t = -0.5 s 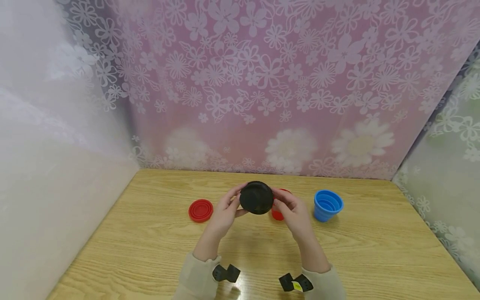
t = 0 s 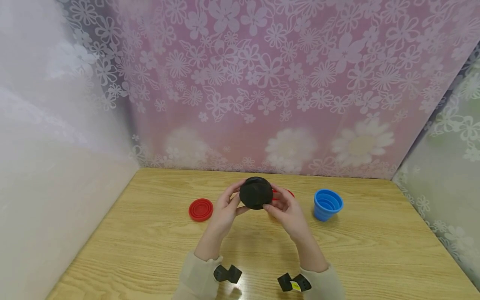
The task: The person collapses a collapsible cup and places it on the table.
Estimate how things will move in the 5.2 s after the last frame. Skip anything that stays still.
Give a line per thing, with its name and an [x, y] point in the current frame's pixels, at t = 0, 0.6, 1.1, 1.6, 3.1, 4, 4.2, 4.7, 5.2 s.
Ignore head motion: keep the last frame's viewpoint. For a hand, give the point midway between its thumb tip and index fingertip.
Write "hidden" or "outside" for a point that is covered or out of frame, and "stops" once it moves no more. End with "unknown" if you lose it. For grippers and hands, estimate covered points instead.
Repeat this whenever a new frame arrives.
black collapsible cup: [256, 193] [258, 197] [260, 202] [258, 210] [257, 213] [258, 208] stops
left hand: [251, 185] [250, 194] [254, 195] [253, 197] [257, 198] [256, 193] [257, 193] [255, 194] [258, 200]

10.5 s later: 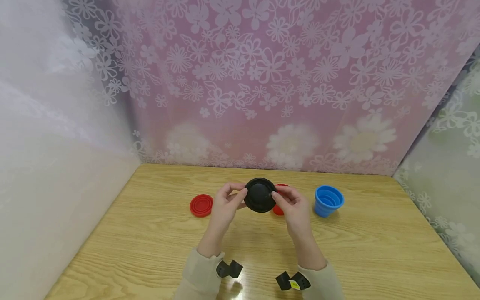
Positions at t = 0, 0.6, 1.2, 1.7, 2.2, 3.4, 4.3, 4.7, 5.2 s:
black collapsible cup: [259, 195] [259, 191] [259, 191] [262, 195] [263, 195] [259, 209] [258, 210] [258, 209] [260, 206]
left hand: [252, 190] [252, 185] [251, 186] [252, 194] [257, 188] [260, 195] [261, 196] [260, 194] [257, 192]
right hand: [278, 190] [274, 190] [277, 191] [280, 189] [278, 188] [269, 196] [266, 197] [267, 196] [273, 193]

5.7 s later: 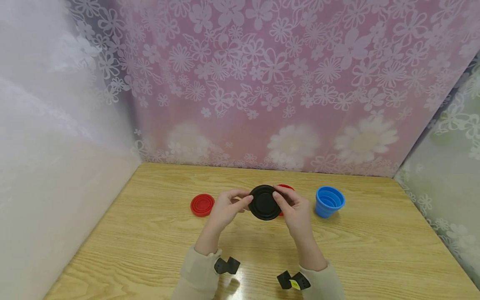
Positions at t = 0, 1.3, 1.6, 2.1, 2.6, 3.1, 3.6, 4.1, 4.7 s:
black collapsible cup: [265, 203] [259, 199] [259, 199] [258, 199] [261, 197] [257, 197] [247, 204] [239, 207] [241, 206]
left hand: [258, 196] [251, 193] [251, 191] [251, 193] [252, 192] [249, 191] [236, 198] [231, 203] [233, 206]
right hand: [279, 189] [280, 193] [281, 193] [281, 193] [281, 191] [275, 194] [259, 198] [252, 202] [254, 202]

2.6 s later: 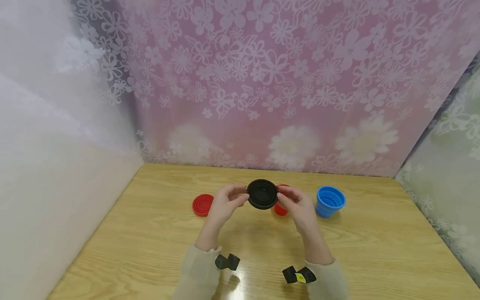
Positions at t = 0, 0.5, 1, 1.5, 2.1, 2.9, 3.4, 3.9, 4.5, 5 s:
black collapsible cup: [263, 194] [259, 195] [250, 202] [241, 205] [243, 205] [240, 208] stops
left hand: [253, 192] [250, 191] [238, 198] [232, 204] [235, 206] [235, 206] [235, 201] [244, 201] [259, 201] [269, 200]
right hand: [282, 191] [276, 194] [260, 198] [253, 202] [255, 202] [255, 205] [254, 203] [260, 201] [279, 203] [299, 203]

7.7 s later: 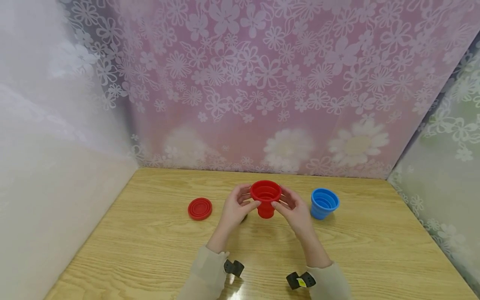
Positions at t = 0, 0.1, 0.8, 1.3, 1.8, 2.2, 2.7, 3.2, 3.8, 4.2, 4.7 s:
red collapsible cup: [265, 198] [265, 198] [262, 208] [260, 207] [257, 206] [257, 206] [257, 211] [256, 210] [258, 206] [260, 205] [258, 201]
right hand: [280, 193] [280, 193] [278, 194] [277, 194] [273, 193] [270, 191] [269, 197] [267, 198] [268, 194] stops

